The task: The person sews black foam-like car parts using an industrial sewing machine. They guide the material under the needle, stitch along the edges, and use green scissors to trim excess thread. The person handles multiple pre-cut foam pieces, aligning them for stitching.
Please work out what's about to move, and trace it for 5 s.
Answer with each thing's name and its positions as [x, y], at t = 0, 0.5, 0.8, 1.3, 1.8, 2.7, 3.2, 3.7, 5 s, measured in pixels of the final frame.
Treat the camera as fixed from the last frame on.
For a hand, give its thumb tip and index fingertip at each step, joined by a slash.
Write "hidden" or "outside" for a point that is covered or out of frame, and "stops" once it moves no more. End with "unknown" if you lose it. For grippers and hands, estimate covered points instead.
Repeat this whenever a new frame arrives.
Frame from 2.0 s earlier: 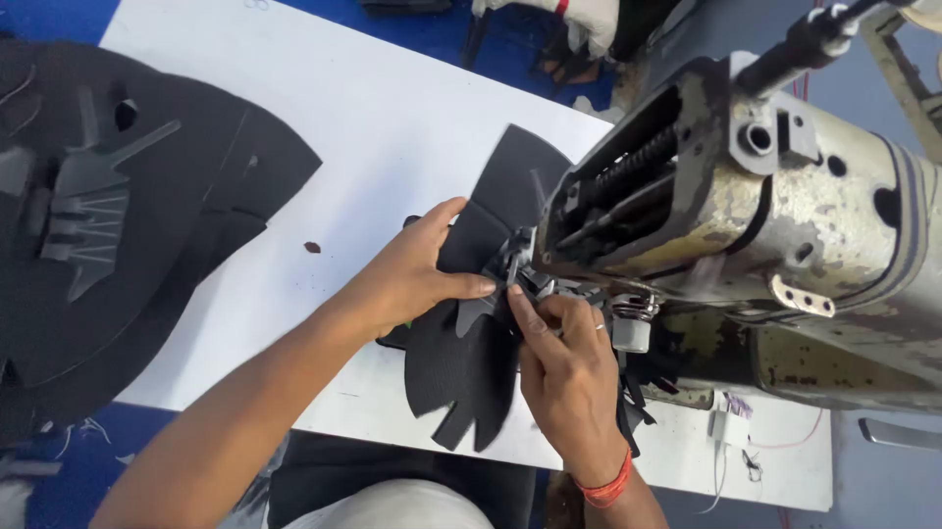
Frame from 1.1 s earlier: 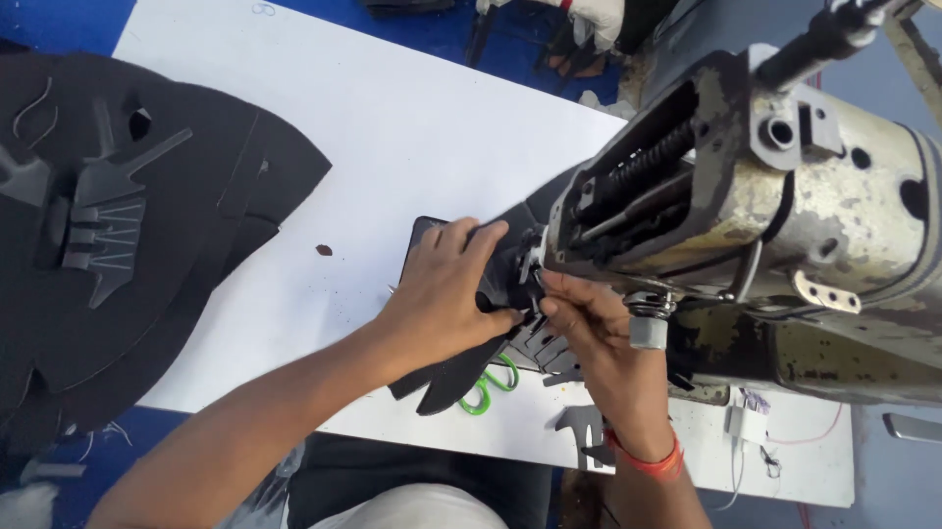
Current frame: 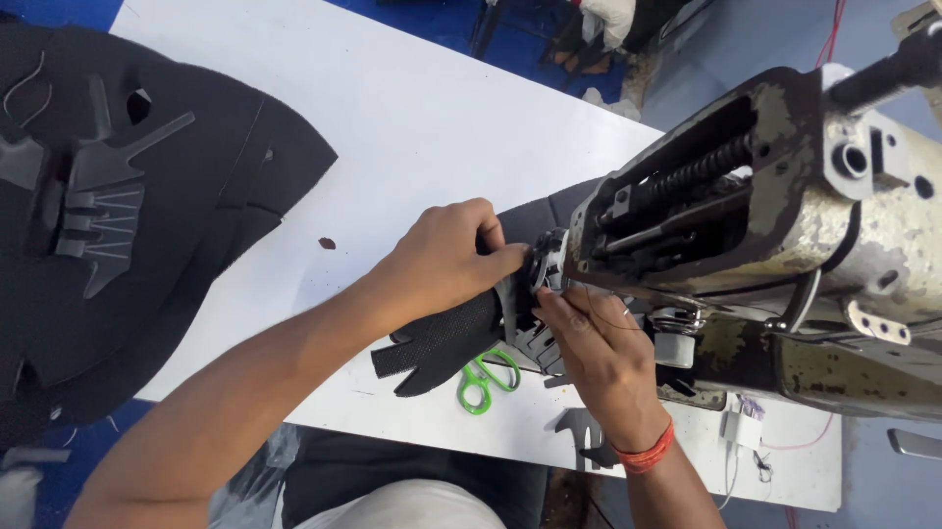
black foam piece with grey ribbed overlays: [515, 287] [510, 282] [513, 290] [511, 294] [512, 285] [515, 276] [523, 273] [524, 269] [524, 285]
left hand: [523, 258]/[489, 258] [525, 254]/[498, 285] [521, 281]/[514, 262] [519, 290]/[522, 234] [530, 298]/[522, 234] [528, 304]/[517, 236] [523, 300]/[528, 231] [519, 296]/[536, 227] [516, 271]/[514, 255]
right hand: [541, 317]/[543, 288] [546, 300]/[551, 293] [545, 307]/[549, 291] [549, 321]/[543, 294] [546, 310]/[539, 297] [562, 326]/[544, 297] [558, 312]/[553, 291] [553, 310]/[556, 278] [580, 333]/[577, 319]

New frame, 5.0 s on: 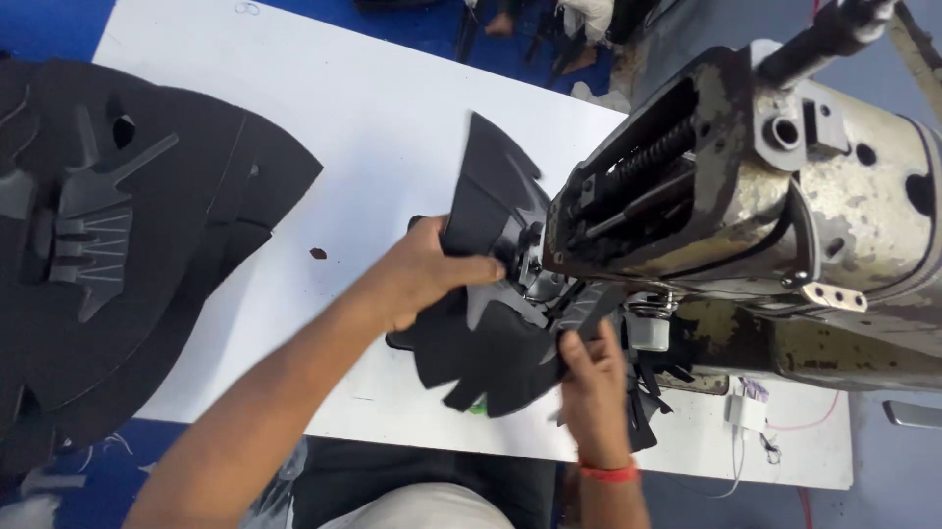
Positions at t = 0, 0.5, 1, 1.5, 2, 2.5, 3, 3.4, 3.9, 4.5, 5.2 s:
black foam piece with grey ribbed overlays: [512, 287] [512, 276] [512, 279] [518, 269] [514, 265] [498, 285] [520, 263] [534, 276] [528, 290] [513, 290] [500, 296]
left hand: [500, 273]/[500, 257] [507, 280]/[511, 270] [501, 274]/[504, 255] [508, 278]/[511, 266] [500, 284]/[494, 259] [524, 316]/[524, 313] [512, 290]/[490, 253] [517, 262]/[528, 240] [502, 259]/[467, 178] [510, 308]/[494, 232] [502, 293]/[493, 242]
right hand: [572, 331]/[569, 317] [575, 328]/[545, 281] [582, 313]/[541, 270] [596, 347]/[596, 308] [619, 318]/[677, 274] [691, 265]/[698, 239] [626, 344]/[639, 334] [540, 406]/[543, 389] [589, 378]/[594, 351] [579, 330]/[566, 311] [532, 309]/[532, 300]

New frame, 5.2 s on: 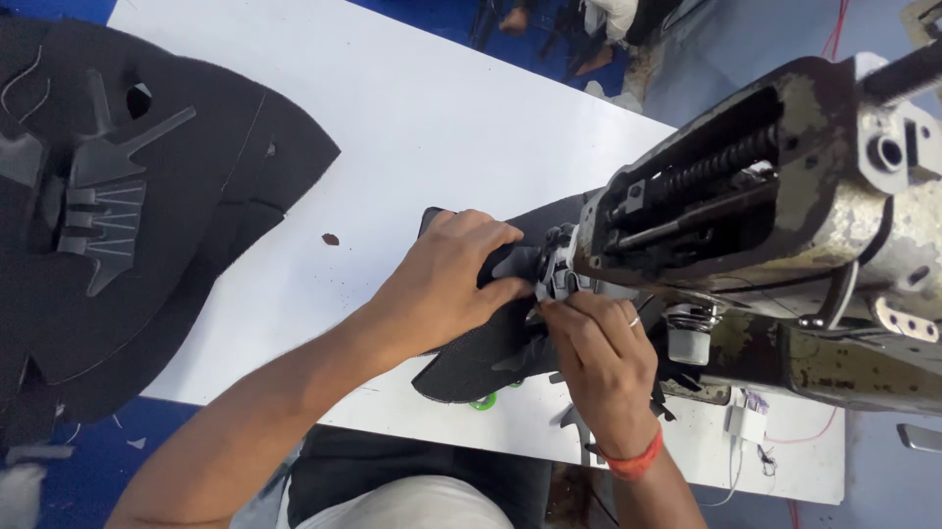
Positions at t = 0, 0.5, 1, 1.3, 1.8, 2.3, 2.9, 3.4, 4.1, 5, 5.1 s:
black foam piece with grey ribbed overlays: [518, 294] [523, 297] [524, 299] [522, 300] [519, 300] [513, 298] [520, 293] [517, 290] [516, 290] [536, 291] [546, 290]
left hand: [520, 291]/[514, 238] [528, 278]/[513, 235] [524, 281]/[517, 234] [524, 285]/[515, 238] [527, 286]/[515, 242] [530, 290]/[509, 245] [535, 300]/[511, 231] [535, 292]/[523, 219] [537, 296]/[526, 218] [543, 231]/[530, 228] [536, 250]/[533, 239]
right hand: [550, 309]/[553, 301] [549, 315]/[550, 283] [554, 306]/[552, 289] [559, 320]/[547, 297] [553, 310]/[548, 292] [572, 324]/[564, 303] [592, 304]/[574, 282] [587, 312]/[573, 289] [608, 323]/[577, 282] [538, 372]/[529, 353] [551, 377]/[549, 364]

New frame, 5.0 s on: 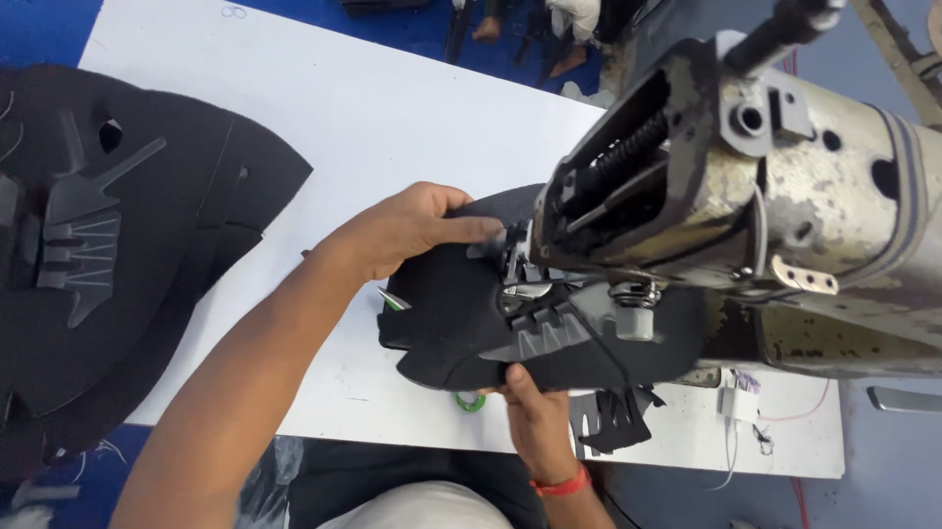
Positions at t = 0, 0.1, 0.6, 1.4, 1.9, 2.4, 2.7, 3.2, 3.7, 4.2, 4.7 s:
black foam piece with grey ribbed overlays: [518, 287] [527, 284] [501, 261] [504, 266] [500, 253] [497, 268] [495, 258] [506, 258] [518, 259] stops
left hand: [495, 224]/[492, 223] [491, 243]/[494, 234] [494, 275]/[495, 266] [486, 279]/[493, 252] [494, 276]/[487, 249] [498, 284]/[489, 243] [499, 285]/[494, 257] [455, 251]/[464, 251] [412, 411]/[403, 408] [413, 401]/[396, 412] [427, 404]/[409, 415]
right hand: [517, 364]/[508, 345] [530, 367]/[527, 354] [592, 313]/[595, 289] [569, 311]/[532, 267] [595, 314]/[586, 281] [579, 324]/[600, 289] [567, 333]/[588, 296] [596, 360]/[621, 316] [474, 410]/[477, 401] [474, 408]/[487, 381] [486, 417]/[485, 400]

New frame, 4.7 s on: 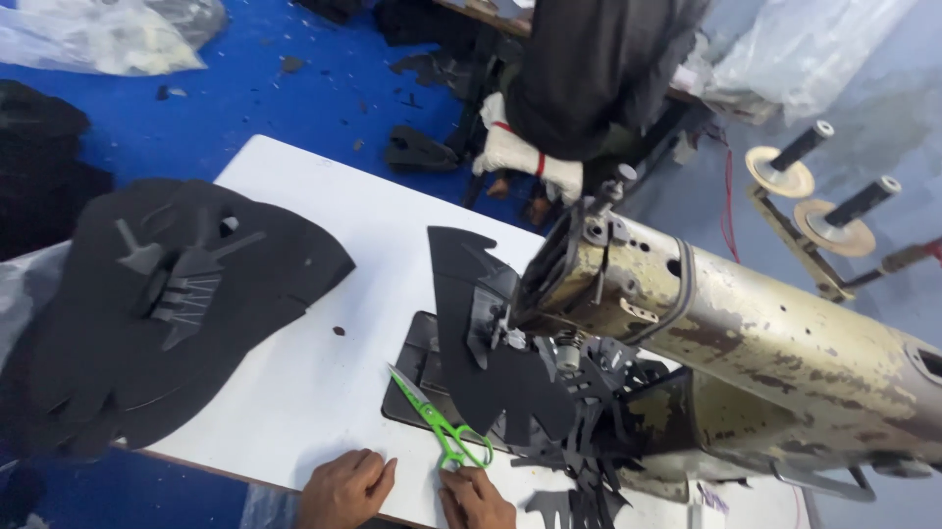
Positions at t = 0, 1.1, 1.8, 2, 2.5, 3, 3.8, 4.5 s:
black foam piece with grey ribbed overlays: [492, 345] [492, 345] [492, 345] [492, 345] [467, 342] [440, 330] [441, 335] [477, 324]
left hand: [392, 465]/[375, 472] [396, 483]/[374, 482] [405, 473]/[382, 481] [408, 469]/[383, 474] [444, 303]/[444, 315] [458, 351]/[454, 342] [466, 361]/[456, 346] [474, 345]/[477, 321]
right hand: [443, 492]/[444, 473] [442, 478]/[451, 450] [456, 476]/[459, 450] [457, 471]/[462, 452] [493, 452]/[541, 407] [527, 359]/[540, 373] [520, 369]/[523, 370] [520, 402]/[528, 376]

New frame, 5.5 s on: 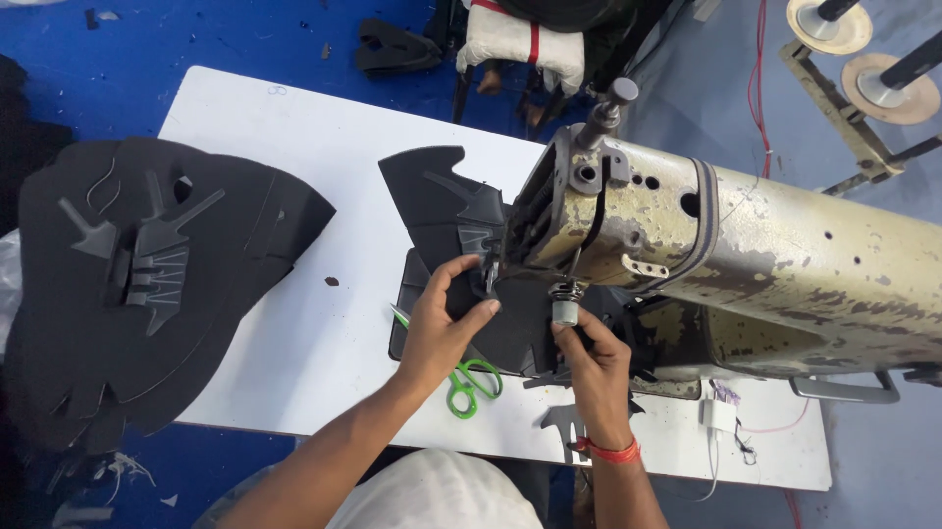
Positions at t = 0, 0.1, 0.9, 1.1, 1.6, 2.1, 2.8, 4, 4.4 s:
black foam piece with grey ribbed overlays: [478, 264] [477, 261] [502, 271] [504, 272] [502, 273] [503, 273] [464, 215] [450, 242] [450, 242]
left hand: [496, 304]/[479, 260] [498, 304]/[476, 255] [490, 298]/[501, 250] [494, 301]/[502, 252] [498, 302]/[500, 249] [497, 299]/[502, 245] [469, 276]/[461, 208] [455, 414]/[454, 409] [457, 412]/[452, 408]
right hand: [559, 327]/[558, 308] [561, 328]/[559, 310] [558, 346]/[559, 321] [553, 342]/[558, 315] [544, 346]/[554, 318] [539, 349]/[552, 318] [558, 274]/[568, 262] [535, 421]/[533, 422] [539, 388]/[535, 394]

